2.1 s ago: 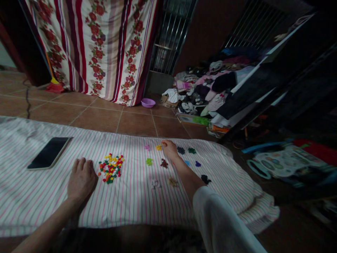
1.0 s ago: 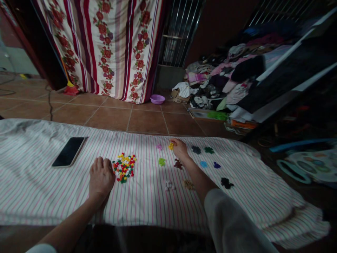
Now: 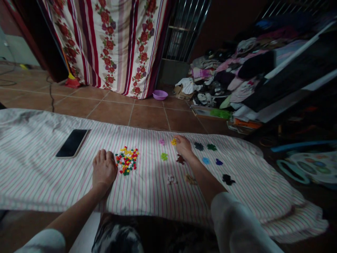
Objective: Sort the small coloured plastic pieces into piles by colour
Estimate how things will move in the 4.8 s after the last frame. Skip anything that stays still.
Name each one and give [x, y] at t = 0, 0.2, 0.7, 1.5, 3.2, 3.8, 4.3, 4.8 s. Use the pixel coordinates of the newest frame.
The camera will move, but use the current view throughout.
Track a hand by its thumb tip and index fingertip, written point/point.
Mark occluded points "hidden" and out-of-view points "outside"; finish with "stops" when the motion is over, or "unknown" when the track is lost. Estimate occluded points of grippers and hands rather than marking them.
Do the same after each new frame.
small yellow plastic piece: hidden hidden [137, 152] [157, 143] [177, 142] hidden hidden hidden
right hand: [179, 142]/[173, 138] [175, 140]/[169, 136] [140, 154]/[137, 152] [158, 145]/[154, 142] [179, 143]/[176, 137] [150, 148]/[144, 146] [139, 153]/[134, 153] [138, 154]/[137, 155]

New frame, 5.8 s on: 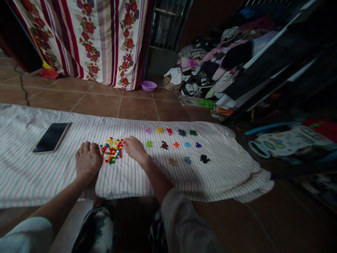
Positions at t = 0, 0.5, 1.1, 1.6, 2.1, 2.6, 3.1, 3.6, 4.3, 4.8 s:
small tan plastic piece: [123, 143] [146, 141] [171, 157] [171, 157] hidden hidden hidden hidden hidden hidden
small yellow plastic piece: hidden hidden hidden hidden hidden hidden hidden hidden [122, 147] [136, 148]
right hand: [124, 144]/[123, 145] [149, 144]/[145, 144] [176, 159]/[171, 159] [178, 160]/[170, 157] [175, 155]/[168, 152] [135, 153]/[127, 152] [125, 147]/[119, 146] [124, 147]/[120, 147] [125, 148]/[120, 148] [138, 149]/[132, 148]

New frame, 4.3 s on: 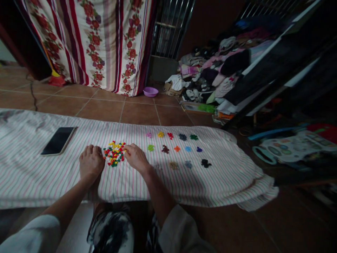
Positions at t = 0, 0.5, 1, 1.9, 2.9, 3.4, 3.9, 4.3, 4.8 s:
small yellow plastic piece: [124, 150] [137, 151] [149, 149] [172, 146] [159, 132] [160, 131] hidden hidden hidden
right hand: [127, 152]/[122, 151] [139, 152]/[134, 151] [151, 151]/[148, 148] [172, 148]/[170, 145] [161, 132]/[156, 132] [162, 132]/[157, 133] [143, 136]/[137, 136] [128, 143]/[122, 143] [124, 144]/[122, 144]

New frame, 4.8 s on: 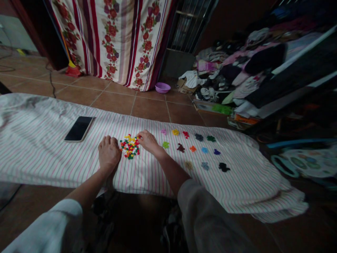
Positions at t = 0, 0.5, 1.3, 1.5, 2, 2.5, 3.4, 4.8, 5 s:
small yellow plastic piece: [137, 138] [138, 137] [160, 136] [172, 135] [178, 132] [176, 132] hidden hidden hidden
small red plastic piece: hidden hidden hidden hidden hidden hidden [138, 143] [188, 135] [187, 136]
right hand: [139, 139]/[136, 139] [139, 139]/[136, 138] [160, 138]/[158, 136] [172, 135]/[170, 133] [180, 133]/[177, 131] [179, 132]/[175, 131] [141, 145]/[138, 143] [190, 137]/[186, 134] [189, 138]/[187, 135]

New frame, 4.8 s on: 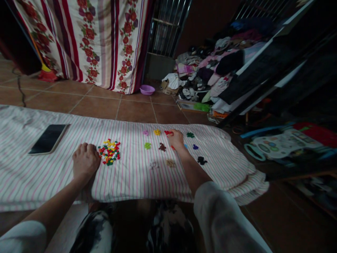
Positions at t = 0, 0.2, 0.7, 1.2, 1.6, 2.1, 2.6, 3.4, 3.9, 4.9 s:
small red plastic piece: hidden hidden hidden hidden hidden hidden hidden hidden [118, 142] [132, 139]
right hand: [171, 135]/[168, 132] [170, 136]/[169, 133] [166, 136]/[167, 130] [165, 134]/[165, 133] [165, 134]/[166, 131] [166, 137]/[165, 131] [168, 136]/[166, 132] [151, 134]/[146, 132] [120, 145]/[117, 142] [135, 141]/[130, 140]

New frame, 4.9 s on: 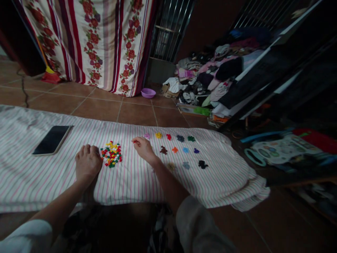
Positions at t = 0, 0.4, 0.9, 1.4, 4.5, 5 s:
small red plastic piece: [134, 142] [168, 135] [173, 136] [175, 135] hidden hidden
left hand: [97, 153]/[97, 152] [97, 154]/[97, 152] [98, 154]/[97, 151] [97, 153]/[97, 151] [115, 168]/[111, 154] unknown
right hand: [137, 144]/[132, 142] [171, 137]/[167, 133] [174, 140]/[170, 135] [175, 137]/[172, 132] [175, 143]/[171, 136] [176, 144]/[171, 140]

